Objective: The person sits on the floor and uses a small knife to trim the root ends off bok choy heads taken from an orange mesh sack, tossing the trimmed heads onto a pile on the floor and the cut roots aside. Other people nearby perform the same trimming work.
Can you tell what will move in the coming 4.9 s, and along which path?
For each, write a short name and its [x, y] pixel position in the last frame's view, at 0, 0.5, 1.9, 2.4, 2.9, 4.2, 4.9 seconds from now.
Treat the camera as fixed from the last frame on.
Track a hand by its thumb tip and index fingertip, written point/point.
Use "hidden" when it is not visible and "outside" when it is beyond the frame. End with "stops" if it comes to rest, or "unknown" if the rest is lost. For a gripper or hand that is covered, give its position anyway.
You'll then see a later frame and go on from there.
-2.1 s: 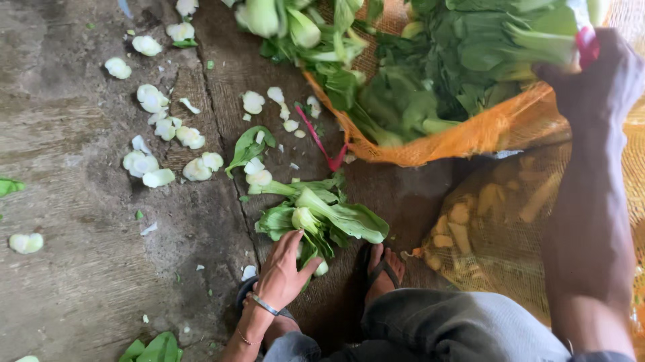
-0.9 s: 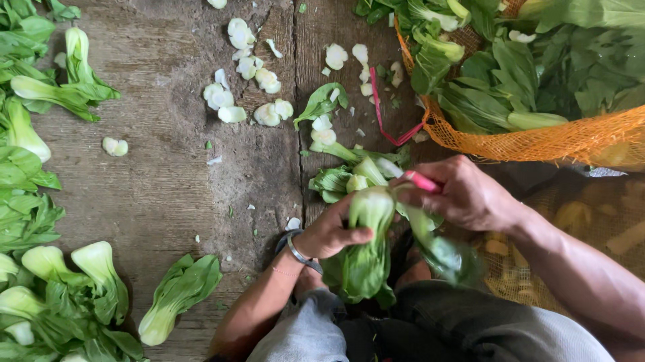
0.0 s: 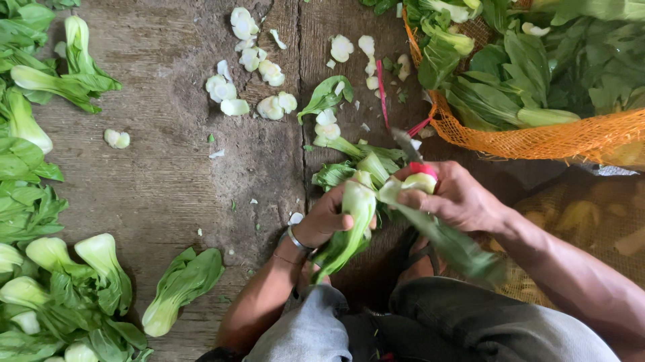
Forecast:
small knife with pink handle: [417, 163] [417, 171] [391, 205] [392, 218] [423, 165] [531, 88] [624, 67]
bok choy head: [353, 221] [363, 212] [374, 203] [371, 208] [368, 225] hidden hidden
bok choy head: [507, 108] [507, 108] [507, 108] [507, 108] [507, 108] [498, 88] [514, 73]
left hand: [351, 220]/[375, 199] [374, 219]/[381, 188] [371, 218]/[371, 187] [366, 237]/[365, 193] [371, 244]/[377, 209] [64, 197]/[89, 150] [216, 183]/[226, 151]
right hand: [402, 201]/[389, 185] [405, 198]/[401, 180] [393, 218]/[404, 201] [392, 229]/[410, 207] [422, 168]/[435, 166] [525, 93]/[542, 101] [572, 116]/[617, 76]

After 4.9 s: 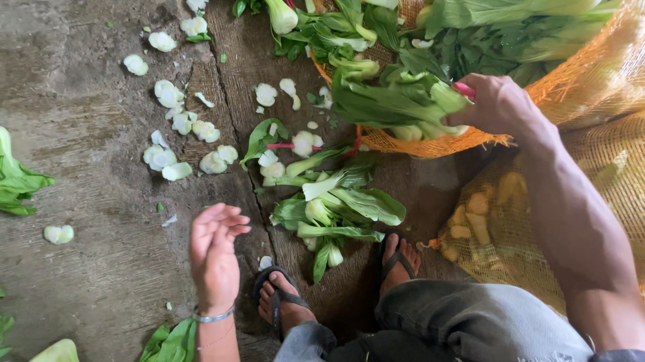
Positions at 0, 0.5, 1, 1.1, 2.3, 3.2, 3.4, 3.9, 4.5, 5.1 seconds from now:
small knife with pink handle: [461, 88] [359, 191] [367, 180] [364, 184] [363, 206] [342, 209] [333, 215] [339, 201] [316, 240] [317, 254]
bok choy head: [403, 104] [294, 212] [308, 232] [315, 236] [364, 261] [321, 229] [317, 228] [281, 216] [288, 238] [285, 256]
left hand: [221, 226]/[222, 204] [348, 235]/[347, 206] [266, 213]/[280, 192] [271, 213]/[291, 197] [273, 230]/[316, 245] [344, 257]/[304, 201] [338, 260]/[300, 202] [307, 235]/[278, 194] [319, 278]/[314, 219] [311, 283]/[296, 229]
right hand: [444, 124]/[462, 93] [363, 209]/[360, 209] [349, 209]/[351, 162] [345, 220]/[343, 172] [367, 263]/[334, 232] [334, 261]/[337, 205] [322, 262]/[334, 208] [329, 239]/[347, 203] [312, 259]/[333, 224] [316, 271]/[336, 232]

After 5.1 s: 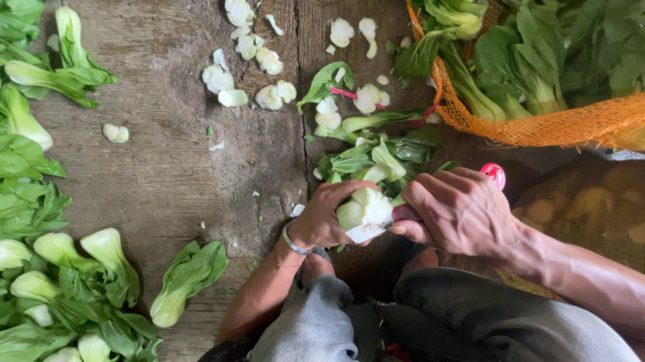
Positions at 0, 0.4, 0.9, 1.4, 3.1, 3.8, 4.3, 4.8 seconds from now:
small knife with pink handle: [398, 215] [425, 169] [389, 219] [392, 206] [451, 118] [541, 42] [548, 88] [558, 150]
large bok choy head: [539, 65] [539, 65] [539, 65] [539, 65] hidden hidden [468, 101] [203, 123]
left hand: [377, 237]/[376, 189] [377, 245]/[374, 192] [383, 222]/[368, 175] [376, 221]/[366, 180] [175, 160]/[156, 142] [316, 174]/[315, 159] [304, 140]/[365, 156] [230, 112]/[216, 88]
right hand: [396, 228]/[419, 201] [430, 174]/[446, 167] [388, 235]/[412, 210] [393, 210]/[416, 196] [457, 129]/[468, 128] [519, 62]/outside [485, 107]/[477, 60] [458, 149]/[458, 130]

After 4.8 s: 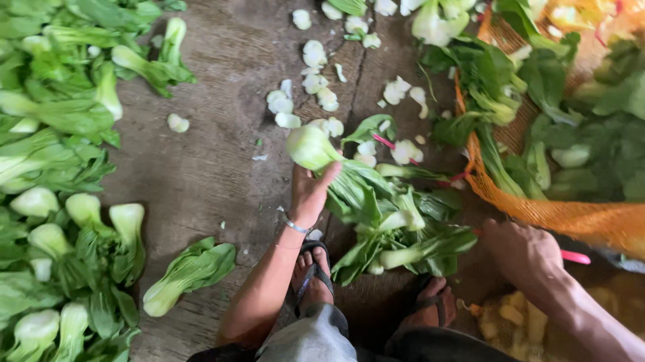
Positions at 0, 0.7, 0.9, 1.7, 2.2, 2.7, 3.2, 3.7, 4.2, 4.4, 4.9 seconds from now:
small knife with pink handle: [559, 254] [426, 236] [422, 239] [423, 241] [427, 233] [475, 185] [445, 213] [449, 227] [444, 225] [447, 231] [458, 238]
large bok choy head: [338, 173] [393, 212] [396, 216] [387, 235] [384, 233] [375, 267] [389, 259] [402, 274] [405, 230] [404, 233] [345, 236]
left hand: [339, 166]/[330, 147] [408, 234]/[392, 188] [410, 234]/[395, 196] [399, 242]/[383, 209] [397, 245]/[380, 210] [399, 274]/[384, 234] [390, 249]/[388, 208] [383, 240]/[418, 220] [417, 271]/[395, 191] [410, 271]/[400, 196] [328, 199]/[375, 199]
right hand: [485, 234]/[486, 220] [426, 248]/[434, 229] [422, 255]/[436, 231] [421, 255]/[440, 235] [421, 244]/[436, 231] [481, 196]/[483, 192] [440, 227]/[428, 213] [426, 237]/[406, 235] [408, 237]/[432, 214] [424, 246]/[427, 211] [442, 258]/[430, 217]

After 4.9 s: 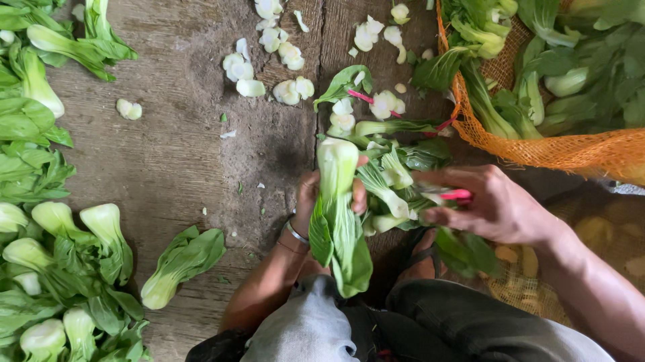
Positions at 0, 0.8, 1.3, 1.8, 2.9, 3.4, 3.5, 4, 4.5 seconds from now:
small knife with pink handle: [448, 195] [423, 205] [435, 185] [403, 208] [403, 224] [401, 237] [406, 229] [428, 162] [469, 156]
large bok choy head: [339, 206] [393, 208] [330, 186] [377, 198] [374, 216] [372, 231] [371, 236] [362, 199] hidden
left hand: [317, 173]/[364, 165] [395, 233]/[396, 187] [331, 192]/[346, 158] [379, 231]/[391, 185] [362, 246]/[396, 229] [369, 265]/[389, 230] [368, 274]/[396, 237] [378, 195]/[382, 197] outside
right hand: [434, 217]/[419, 178] [405, 226]/[403, 180] [420, 206]/[426, 156] [399, 223]/[420, 199] [399, 238]/[418, 213] [400, 251]/[422, 230] [403, 238]/[425, 225] [445, 171]/[455, 172] [457, 162]/[440, 145]

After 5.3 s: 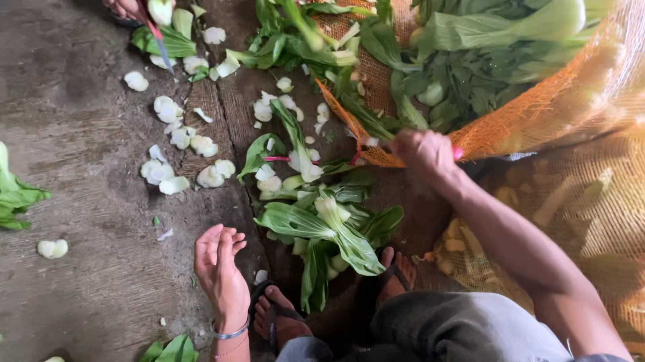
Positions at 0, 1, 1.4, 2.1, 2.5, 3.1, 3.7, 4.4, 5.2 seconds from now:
small knife with pink handle: [428, 149] [419, 115] [351, 202] [342, 219] [347, 204] [330, 250] [330, 231] [340, 203] [369, 192]
small bok choy head: hidden [391, 127] [323, 237] [325, 249] [291, 258] [308, 245] [301, 266] [318, 258] [294, 277]
left hand: [224, 235]/[222, 227] [316, 241]/[291, 217] [342, 259]/[310, 218] [339, 262]/[313, 217] [280, 254]/[302, 220] [330, 270]/[317, 228] [327, 286]/[300, 239] [335, 280]/[318, 239] [294, 264]/[293, 265]
right hand: [395, 143]/[399, 144] [407, 125]/[404, 131] [343, 210]/[334, 200] [330, 247]/[336, 220] [339, 227]/[331, 193] [329, 266]/[340, 235] [326, 237]/[346, 219] [332, 213]/[345, 199] [366, 203]/[362, 188]

